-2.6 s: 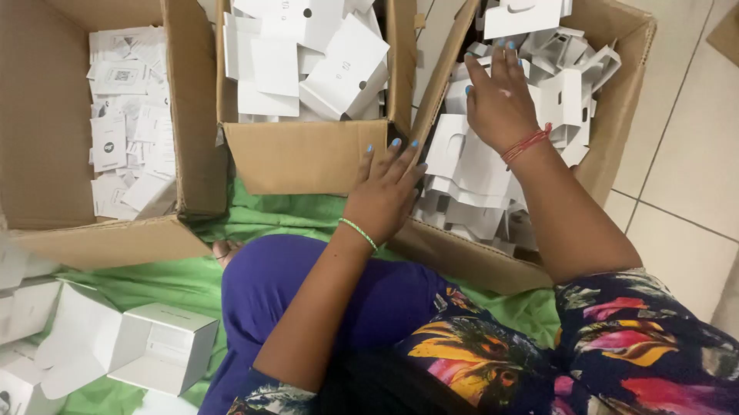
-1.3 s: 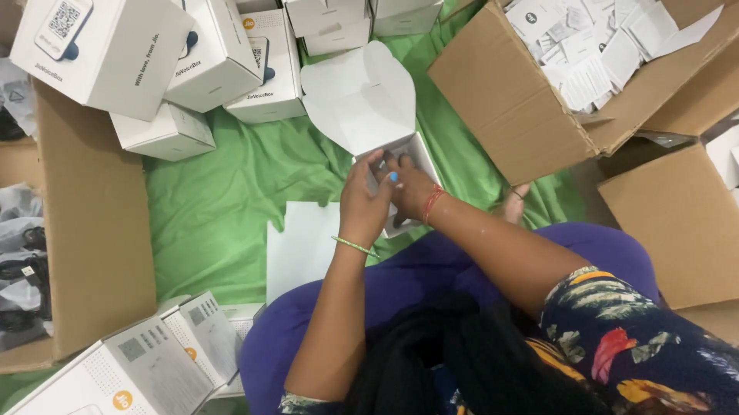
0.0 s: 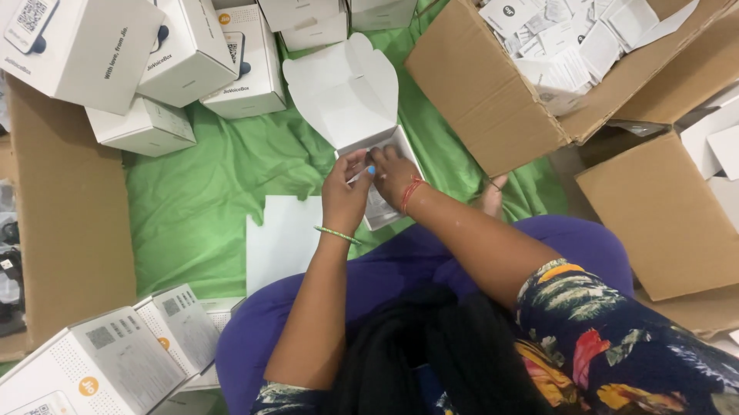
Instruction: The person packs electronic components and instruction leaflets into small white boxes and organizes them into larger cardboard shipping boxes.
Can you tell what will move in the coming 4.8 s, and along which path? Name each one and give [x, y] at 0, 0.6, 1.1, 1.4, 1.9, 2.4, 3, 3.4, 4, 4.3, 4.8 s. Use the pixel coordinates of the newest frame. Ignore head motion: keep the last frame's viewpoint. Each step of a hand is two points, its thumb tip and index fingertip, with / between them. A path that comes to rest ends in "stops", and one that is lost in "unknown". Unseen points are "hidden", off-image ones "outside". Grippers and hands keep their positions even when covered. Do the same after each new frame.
white product box with QR print: [379, 179] [379, 175] [418, 202] [418, 202] [418, 202] [418, 202] [391, 192] [409, 214] [382, 188] [385, 190] [394, 196]
bunch of white instruction leaflets: [379, 205] [379, 199] [378, 159] [421, 152] [491, 100] [527, 56] hidden hidden hidden hidden hidden
left hand: [371, 170]/[362, 152] [373, 170]/[367, 153] [373, 160]/[352, 142] [411, 164]/[408, 155] [480, 118]/[470, 100] [505, 52]/[501, 21] [338, 160]/[325, 146] [356, 189]/[340, 179] [364, 218]/[329, 165] [361, 218]/[329, 163] [351, 238]/[372, 203]
right hand: [377, 176]/[372, 160] [393, 212]/[372, 171] [386, 191]/[377, 146] [420, 181]/[421, 118] [493, 127]/[493, 82] [546, 76]/[561, 37] [404, 154]/[403, 118] [418, 127]/[415, 131] [416, 195]/[398, 131] [420, 192]/[403, 131] [454, 190]/[388, 181]

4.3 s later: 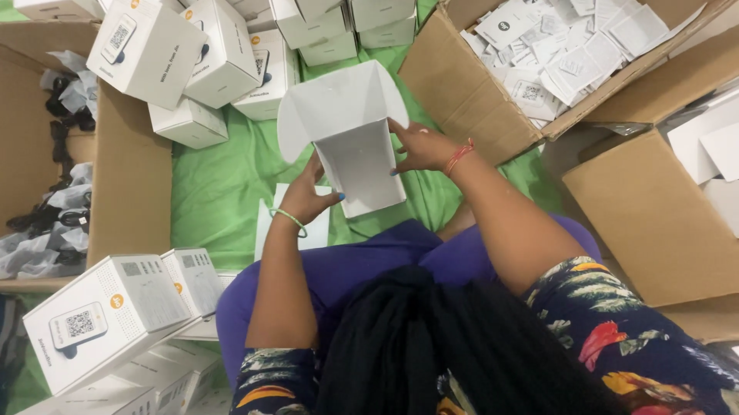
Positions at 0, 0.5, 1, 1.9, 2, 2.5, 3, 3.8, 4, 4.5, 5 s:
white product box with QR print: [358, 165] [372, 178] [359, 152] [364, 146] [363, 142] [366, 145] [370, 147] [375, 158] [374, 161] [263, 49] [235, 16]
left hand: [340, 195]/[315, 142] [333, 217]/[357, 188] [313, 158]/[311, 148] [321, 165]/[300, 124] [326, 165]/[323, 125] [331, 165]/[324, 131] [335, 172]/[328, 136] [367, 195]/[352, 142] [359, 193]/[345, 139] [254, 107]/[246, 59] [246, 63]/outside
right hand: [393, 172]/[381, 115] [430, 178]/[368, 163] [394, 148]/[374, 130] [399, 140]/[389, 110] [397, 139]/[388, 108] [396, 142]/[389, 112] [399, 139]/[393, 112] [394, 163]/[381, 125] [399, 174]/[383, 123] [308, 110]/[290, 56] [271, 38]/[228, 1]

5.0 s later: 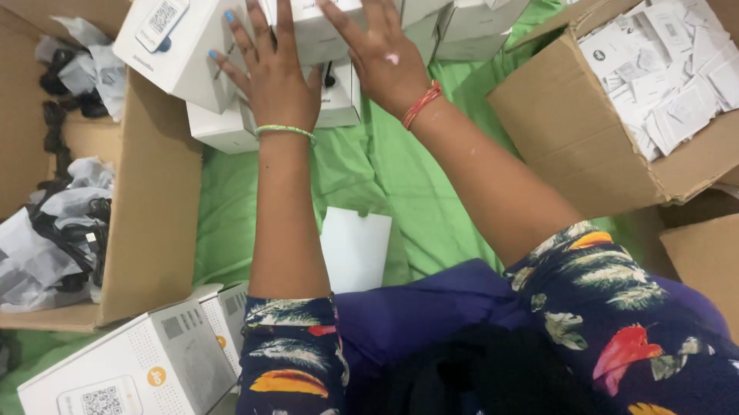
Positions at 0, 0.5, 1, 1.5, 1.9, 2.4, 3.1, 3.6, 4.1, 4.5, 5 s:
white product box with QR print: [127, 371] [127, 371] [184, 313] [436, 173] [415, 175] [459, 162] [445, 179] [447, 180] [465, 189] [467, 187] [448, 215]
left hand: [318, 74]/outside [246, 162]/[162, 118] [158, 279]/[71, 310] [392, 182]/[369, 157] [384, 170]/[362, 159] [417, 194]/[404, 148] [436, 194]/[413, 162] [463, 220]/[447, 161] [460, 233]/[462, 166] [446, 201]/[434, 185] [403, 169]/[388, 154]
right hand: [359, 50]/[321, 3] [279, 160]/[281, 85] [210, 284]/[215, 225] [483, 151]/[470, 135] [460, 156]/[460, 163] [488, 142]/[477, 149] [470, 160]/[464, 160] [471, 174]/[474, 175] [495, 159]/[486, 159] [479, 201]/[464, 168] [474, 216]/[474, 217]

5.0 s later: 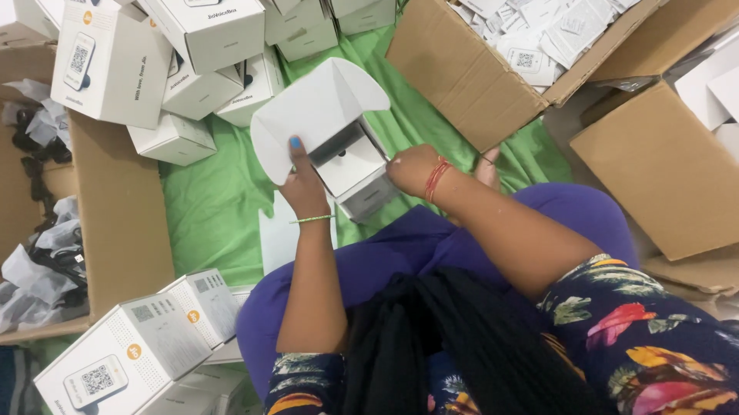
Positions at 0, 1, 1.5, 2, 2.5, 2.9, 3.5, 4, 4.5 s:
white product box with QR print: [350, 171] [367, 178] [381, 163] stops
folded white cardboard insert with round hole: [349, 161] [362, 178] [358, 165] [344, 104] [395, 57] [680, 4] outside outside outside
white cardboard tray insert with slot: hidden hidden hidden [351, 143] [332, 122] [365, 129] [482, 108] [537, 97] [551, 93]
left hand: [294, 139]/[289, 131] [333, 176]/[328, 142] [330, 150]/[317, 134] [327, 149]/[330, 117] [306, 135]/[326, 111] [342, 139]/[357, 114] [465, 113]/[472, 91] [528, 103]/[523, 78] [547, 99]/[536, 77]
right hand: [400, 171]/[402, 172] [387, 196]/[352, 155] [389, 183]/[373, 152] [372, 159]/[364, 97] [404, 121]/[417, 49] [625, 80]/outside outside outside outside

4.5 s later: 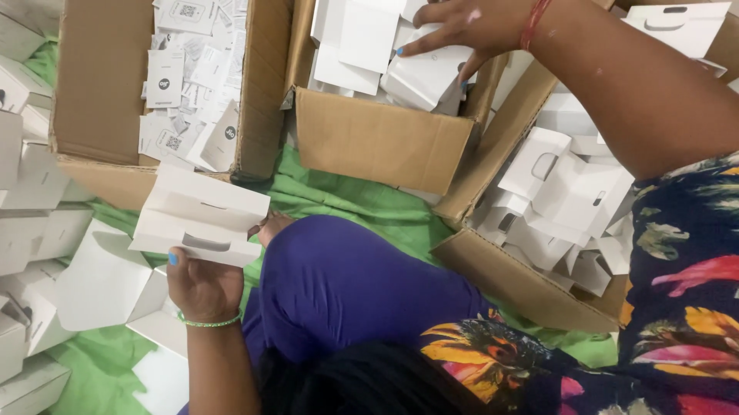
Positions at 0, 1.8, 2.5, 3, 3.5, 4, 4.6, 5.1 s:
folded white cardboard insert with round hole: [425, 67] [424, 55] [403, 58] [408, 61] [408, 61] [408, 61] hidden hidden
white cardboard tray insert with slot: [200, 216] [343, 59] [340, 70] [307, 70] [289, 67] [313, 67] [318, 74] [428, 91]
folded white cardboard insert with round hole: hidden hidden [349, 9] [347, 25] [361, 25] [389, 48] [395, 50] [427, 32]
left hand: [171, 252]/[188, 202] [321, 87]/[349, 61] [316, 99]/[330, 70] [288, 103]/[294, 76] [278, 101]/[289, 74] [297, 98]/[308, 70] [300, 106]/[313, 77] [412, 126]/[409, 101]
right hand: [463, 79]/[397, 50] [459, 54]/[414, 11] [410, 104]/[386, 73] [389, 44]/[342, 7] [391, 55]/[388, 32] [429, 97]/[379, 30] [399, 97]/[381, 65] [433, 116]/[409, 18]

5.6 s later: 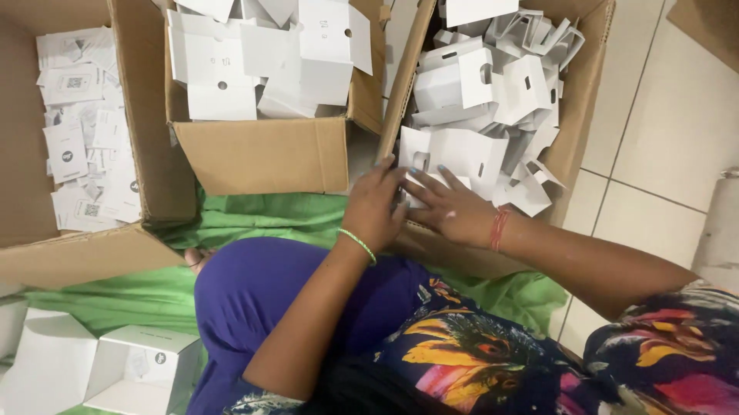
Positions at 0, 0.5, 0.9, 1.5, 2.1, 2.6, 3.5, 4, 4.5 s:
white product box with QR print: [141, 371] [141, 371] [141, 371] [141, 371] [141, 371] [141, 371] [141, 371] [182, 368] [183, 372]
white cardboard tray insert with slot: [433, 179] [451, 234] [451, 234] [451, 234] [451, 234] [451, 234] hidden hidden hidden
folded white cardboard insert with round hole: [318, 58] [318, 58] [337, 96] [309, 106] [319, 98] [324, 96] hidden hidden hidden
left hand: [404, 203]/[397, 163] [354, 172]/[338, 140] [348, 138]/[327, 107] [325, 145]/[301, 108] [337, 147]/[322, 118] [333, 151]/[324, 121] [151, 398]/[120, 402] [176, 370]/[142, 370] [184, 366]/[151, 367]
right hand: [437, 220]/[407, 203] [374, 112]/[352, 74] [382, 108]/[387, 92] [369, 134]/[335, 123] [380, 110]/[348, 106] [371, 99]/[368, 99] [192, 362]/[169, 361] [238, 355]/[193, 351] [235, 368]/[182, 362]

